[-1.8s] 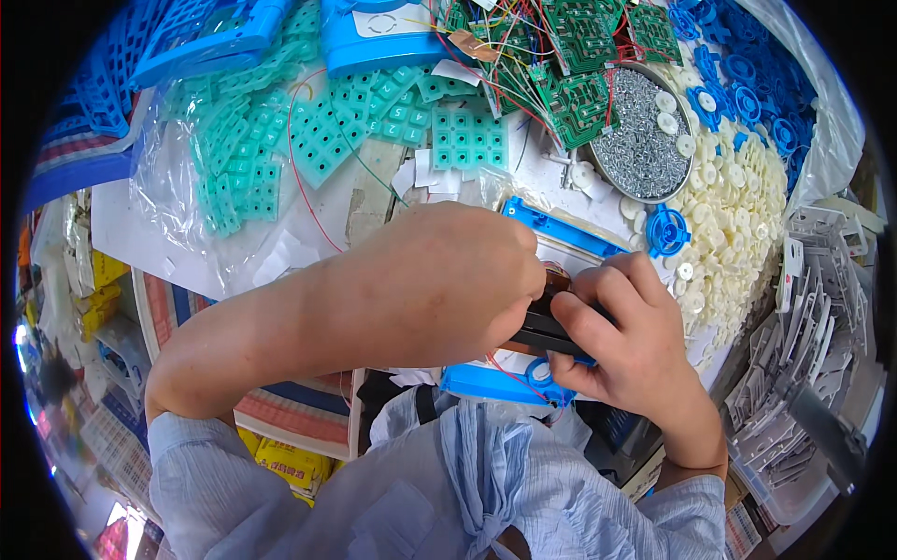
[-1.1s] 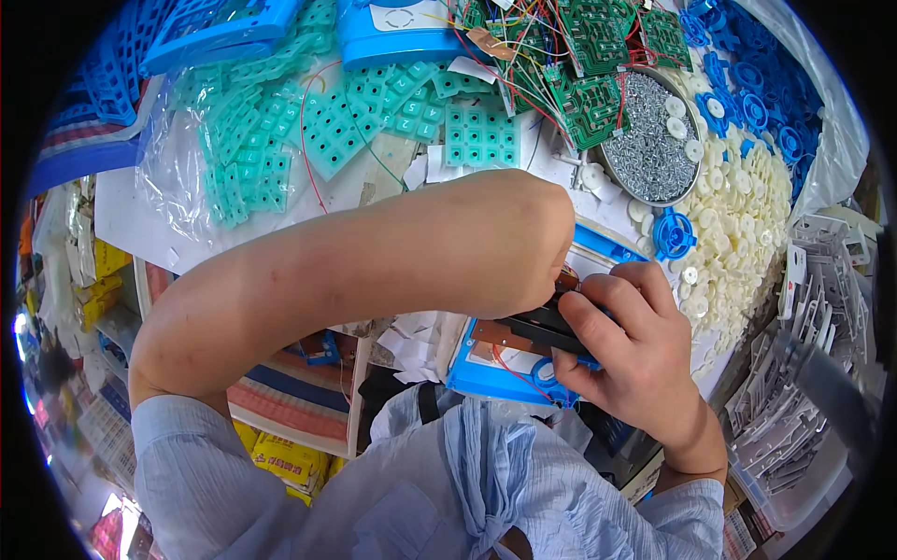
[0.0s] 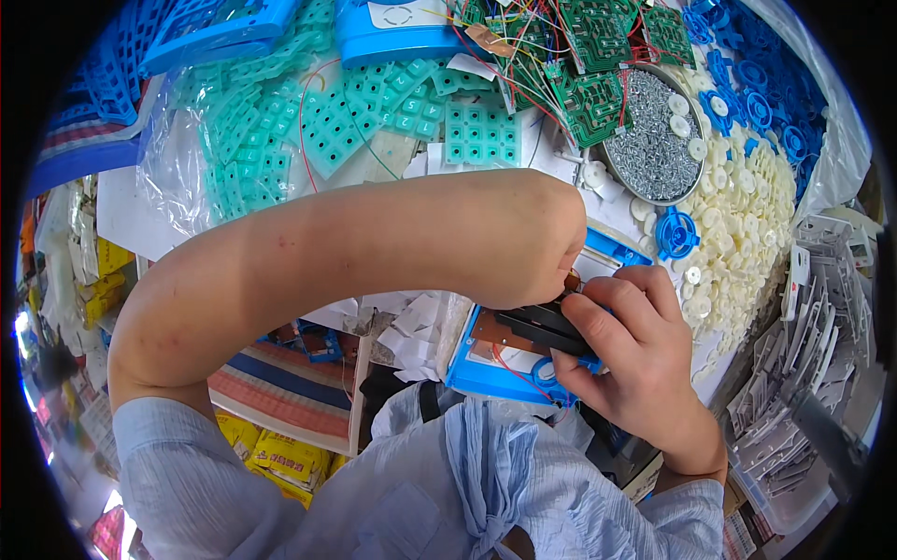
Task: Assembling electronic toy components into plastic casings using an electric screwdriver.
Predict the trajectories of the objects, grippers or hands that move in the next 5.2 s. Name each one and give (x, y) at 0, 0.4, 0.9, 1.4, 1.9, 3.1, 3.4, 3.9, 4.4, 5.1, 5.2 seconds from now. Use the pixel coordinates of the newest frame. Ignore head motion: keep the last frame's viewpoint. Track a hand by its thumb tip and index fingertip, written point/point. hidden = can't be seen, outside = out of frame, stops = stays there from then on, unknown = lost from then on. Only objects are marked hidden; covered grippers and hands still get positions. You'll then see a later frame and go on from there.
black plastic mechanism: (554, 328) (563, 339) (562, 333) (549, 334) (545, 342) (549, 347) (560, 353) (565, 363) (553, 354) (547, 348) (548, 347)
blue plastic toy casing: (563, 300) (563, 300) (561, 312) (558, 311) (558, 314) (559, 320) (563, 328) (567, 340) (560, 316) stops
left hand: (547, 281)/(529, 275) (552, 286)/(533, 280) (533, 295)/(518, 290) (537, 302)/(533, 285) (544, 301)/(525, 289) (546, 308)/(529, 292) (543, 314)/(519, 301) (525, 319)/(526, 305) (532, 307)/(513, 297) (533, 315)/(539, 291) (530, 314)/(540, 294)
right hand: (573, 350)/(569, 298) (570, 353)/(572, 304) (569, 348)/(591, 298) (569, 361)/(573, 311) (566, 363)/(565, 319) (561, 372)/(562, 317) (561, 366)/(571, 315) (554, 364)/(569, 322) (556, 361)/(568, 328) (552, 365)/(574, 318) (551, 363)/(576, 317)

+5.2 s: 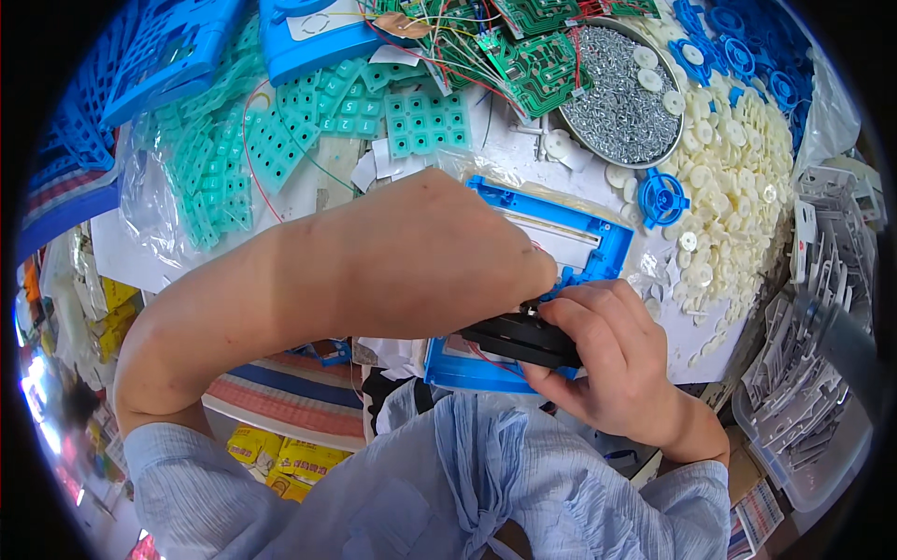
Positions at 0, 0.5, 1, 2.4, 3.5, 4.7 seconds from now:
left hand: (500, 303)/(507, 281) (501, 296)/(497, 289) (523, 298)/(509, 288) (490, 287)/(495, 286) stops
right hand: (534, 351)/(550, 301) (529, 351)/(548, 299) (531, 354)/(549, 301) (535, 307)/(549, 299) (536, 313)/(549, 305) (533, 327)/(556, 284)

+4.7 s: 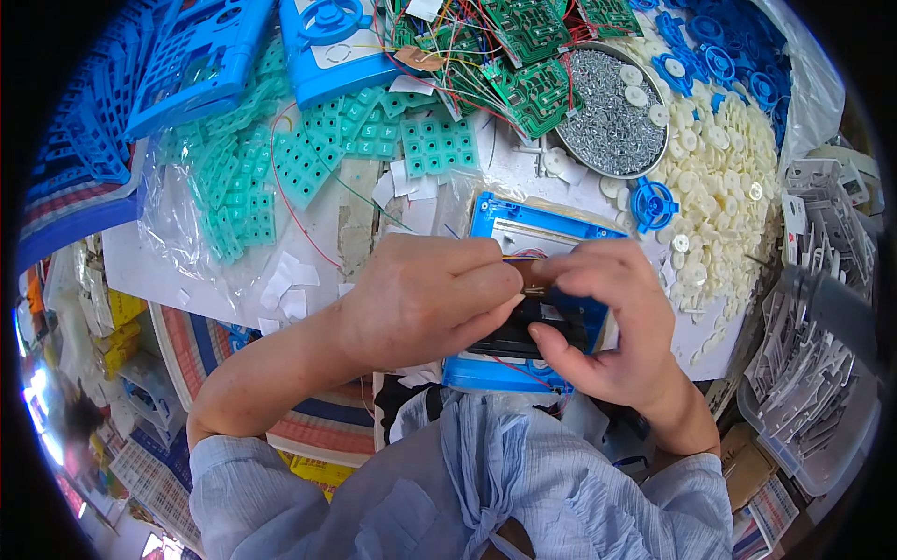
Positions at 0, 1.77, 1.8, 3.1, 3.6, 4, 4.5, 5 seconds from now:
black plastic mechanism: (526, 326) (549, 333) (549, 333) (523, 325) (519, 328) (520, 332) (523, 323) (529, 323)
left hand: (500, 298)/(505, 290) (470, 329)/(467, 320) (469, 332)/(466, 324) (500, 285)/(490, 288) (497, 283)/(488, 291) (509, 273)/(483, 274) (575, 217)/(574, 205) (496, 296)/(502, 286)
right hand: (541, 328)/(561, 284) (547, 353)/(548, 298) (547, 353)/(548, 297) (549, 346)/(549, 297) (546, 348)/(544, 299) (548, 356)/(549, 298) (545, 355)/(552, 302) (552, 347)/(555, 291)

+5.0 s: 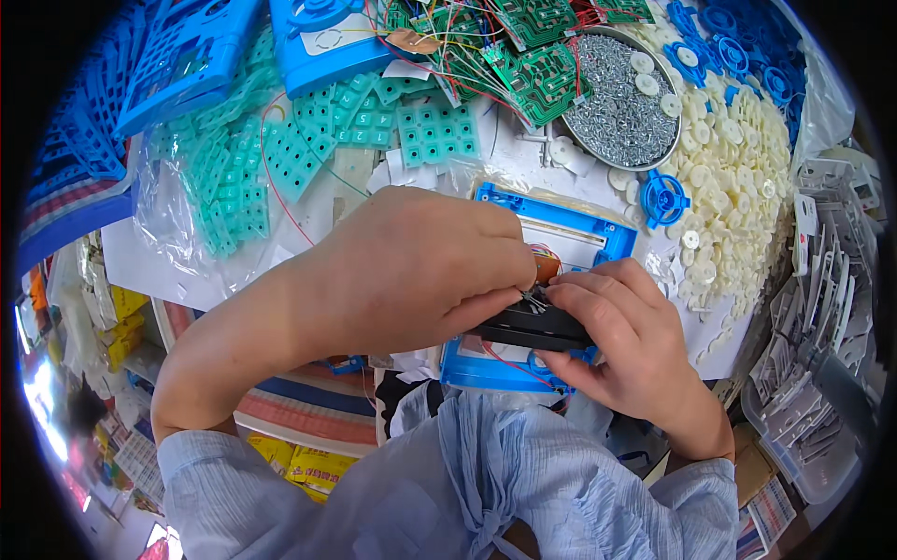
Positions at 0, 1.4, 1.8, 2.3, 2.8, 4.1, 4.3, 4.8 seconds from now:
black plastic mechanism: (530, 322) (551, 338) (537, 334) (535, 334) (550, 327) (533, 323) stops
gray electric screwdriver: (848, 396) (848, 396) (848, 396) (848, 396) (848, 396) (855, 322) (823, 269) (783, 371)
left hand: (495, 293)/(501, 283) (473, 337)/(490, 303) (487, 323)/(485, 311) (536, 281)/(512, 281) (529, 290)/(512, 286) (655, 139)/(647, 140) (593, 221)/(597, 210) (534, 264)/(547, 260)
right hand: (554, 346)/(558, 289) (553, 356)/(547, 299) (555, 360)/(542, 299) (555, 358)/(540, 294) (557, 348)/(563, 287) unknown

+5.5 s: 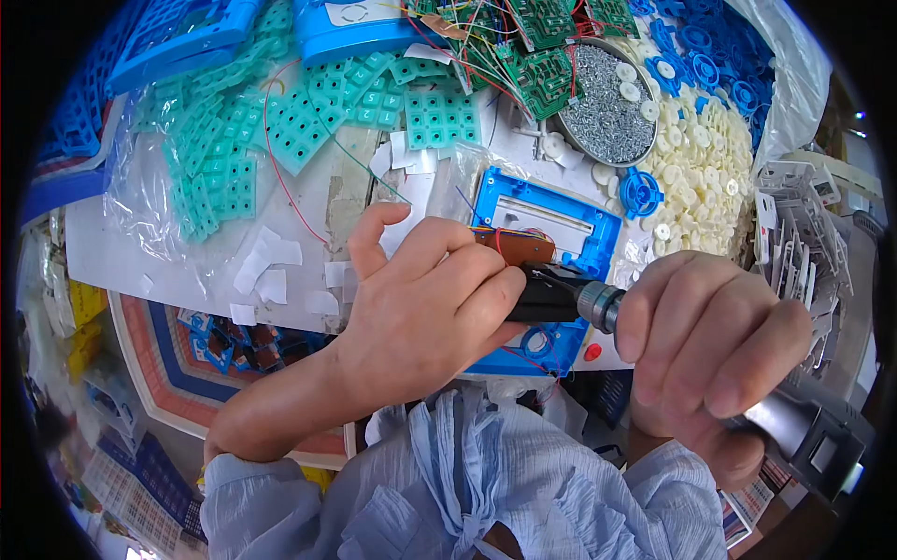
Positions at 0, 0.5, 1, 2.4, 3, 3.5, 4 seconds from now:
gray electric screwdriver: (729, 378) (708, 386) (702, 408) (833, 299) stops
left hand: (498, 337)/(517, 281) (502, 336)/(513, 282) (504, 322)/(510, 286) (512, 317)/(521, 273) (515, 319)/(526, 277) (509, 311)/(534, 275) (505, 312)/(531, 272)
right hand: (705, 523)/(719, 411) (671, 517)/(685, 406) (620, 513)/(655, 412) (553, 321)/(573, 263) (546, 324)/(574, 266) stops

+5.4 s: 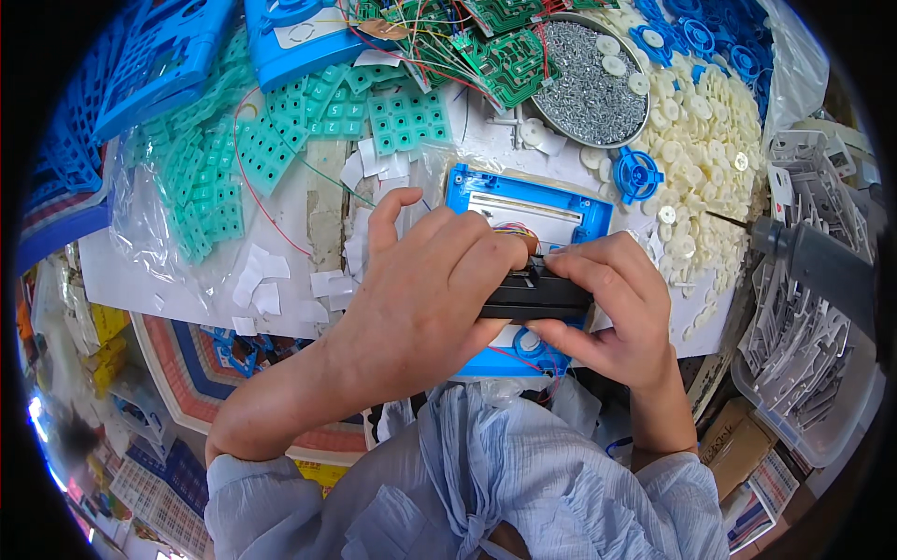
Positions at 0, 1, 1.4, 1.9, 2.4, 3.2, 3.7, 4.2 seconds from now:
black plastic mechanism: (533, 291) (529, 288) (530, 291) (528, 292) (528, 292) (507, 284) (528, 289) (525, 292)
gray electric screwdriver: (834, 269) (850, 341) (836, 303) (818, 316) (828, 327) (842, 222) (782, 375) (739, 374)
left hand: (491, 308)/(513, 265) (483, 315)/(502, 275) (486, 317)/(502, 276) (488, 324)/(499, 289) (481, 323)/(493, 291) (471, 308)/(476, 274) (488, 317)/(496, 281) (485, 317)/(500, 285)

